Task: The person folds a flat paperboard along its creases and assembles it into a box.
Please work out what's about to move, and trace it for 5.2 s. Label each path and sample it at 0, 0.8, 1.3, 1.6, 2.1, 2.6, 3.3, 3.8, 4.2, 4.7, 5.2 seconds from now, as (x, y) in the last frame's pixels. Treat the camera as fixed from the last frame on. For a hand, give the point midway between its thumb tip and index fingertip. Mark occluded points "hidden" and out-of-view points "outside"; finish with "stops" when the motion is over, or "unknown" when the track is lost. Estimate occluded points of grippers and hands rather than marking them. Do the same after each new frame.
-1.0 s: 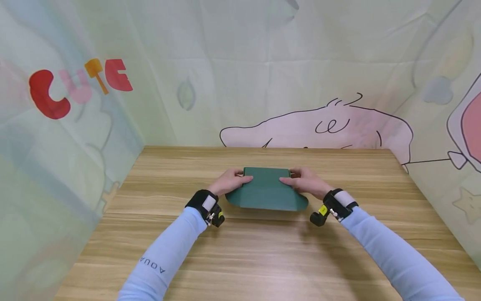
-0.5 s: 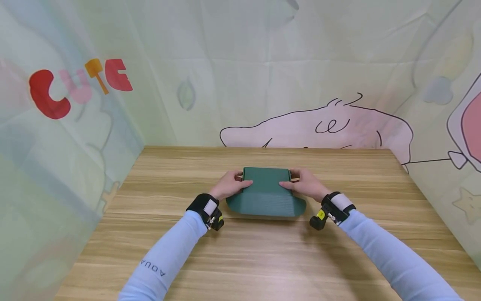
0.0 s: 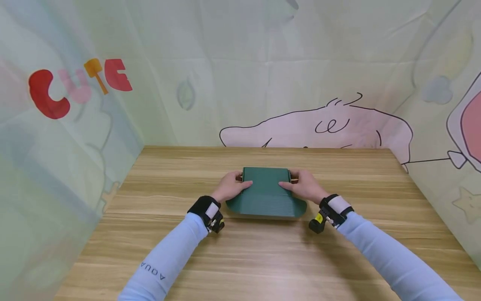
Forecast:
left hand: (254, 178) (258, 187) (257, 189) (259, 189) (258, 189) (255, 182) (256, 189) stops
right hand: (286, 178) (288, 182) (287, 185) (288, 187) (289, 188) (292, 177) (290, 185) (287, 185) stops

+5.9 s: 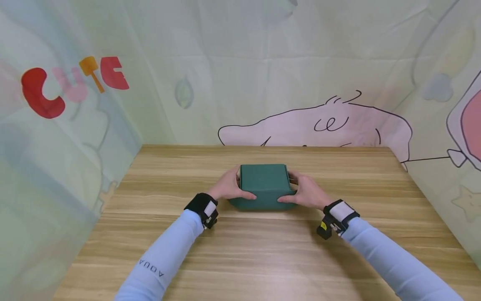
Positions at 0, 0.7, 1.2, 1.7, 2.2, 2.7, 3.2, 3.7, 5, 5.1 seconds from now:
left hand: (257, 182) (260, 177) (260, 177) (261, 178) (258, 180) (258, 179) (256, 173) (254, 171) (260, 172) (259, 175)
right hand: (287, 185) (283, 176) (282, 177) (281, 179) (281, 181) (281, 180) (282, 174) (283, 174) (281, 170) (282, 174)

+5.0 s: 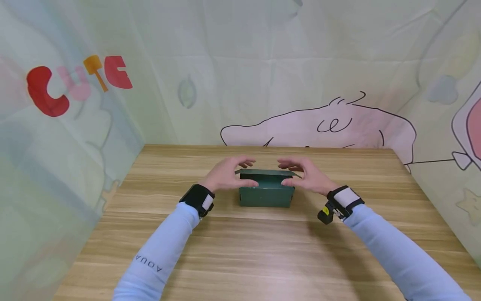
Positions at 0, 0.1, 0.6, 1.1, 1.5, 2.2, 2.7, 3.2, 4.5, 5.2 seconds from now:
dark green paperboard box: (266, 188) (266, 188) (266, 187) (265, 185) (265, 183) (265, 181) (265, 181) stops
left hand: (262, 172) (261, 175) (258, 177) (257, 174) (257, 172) (249, 164) (243, 163) (243, 161) (248, 152) (248, 155)
right hand: (284, 171) (284, 175) (284, 181) (284, 177) (283, 175) (291, 165) (301, 164) (301, 162) (296, 151) (295, 153)

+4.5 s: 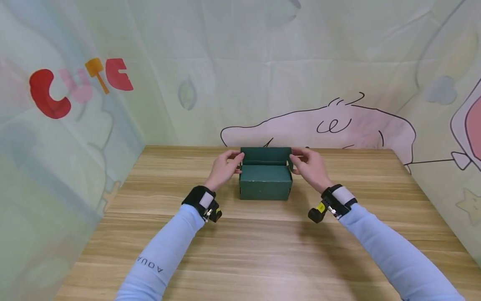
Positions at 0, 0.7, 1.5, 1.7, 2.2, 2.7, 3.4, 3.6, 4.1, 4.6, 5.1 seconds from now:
left hand: (248, 153) (248, 155) (248, 157) (248, 157) (248, 158) (252, 171) (254, 173) stops
right hand: (296, 152) (295, 154) (294, 157) (294, 156) (294, 158) (293, 159) (291, 169) (289, 174) stops

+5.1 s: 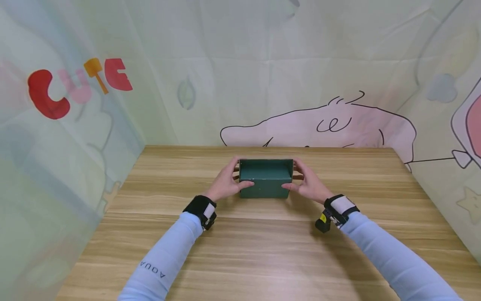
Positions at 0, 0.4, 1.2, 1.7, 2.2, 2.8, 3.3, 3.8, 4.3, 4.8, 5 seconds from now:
left hand: (257, 172) (256, 174) (249, 149) (248, 153) (254, 163) (253, 163) (252, 164) (252, 166) (249, 163) (252, 166) (252, 166)
right hand: (287, 173) (287, 175) (297, 152) (293, 154) (287, 163) (285, 167) (287, 168) stops

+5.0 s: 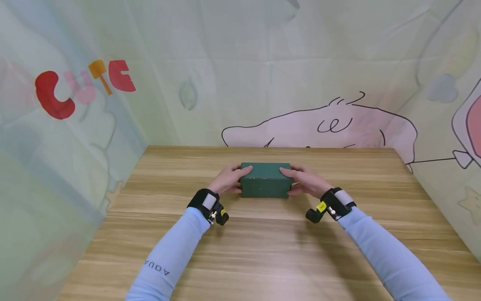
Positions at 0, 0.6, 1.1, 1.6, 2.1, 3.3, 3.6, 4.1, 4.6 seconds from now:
left hand: (253, 166) (255, 167) (255, 167) (253, 168) (255, 166) (254, 177) (256, 179) stops
right hand: (290, 168) (291, 168) (290, 167) (287, 168) (286, 166) (281, 176) (282, 178) (285, 178) (287, 178)

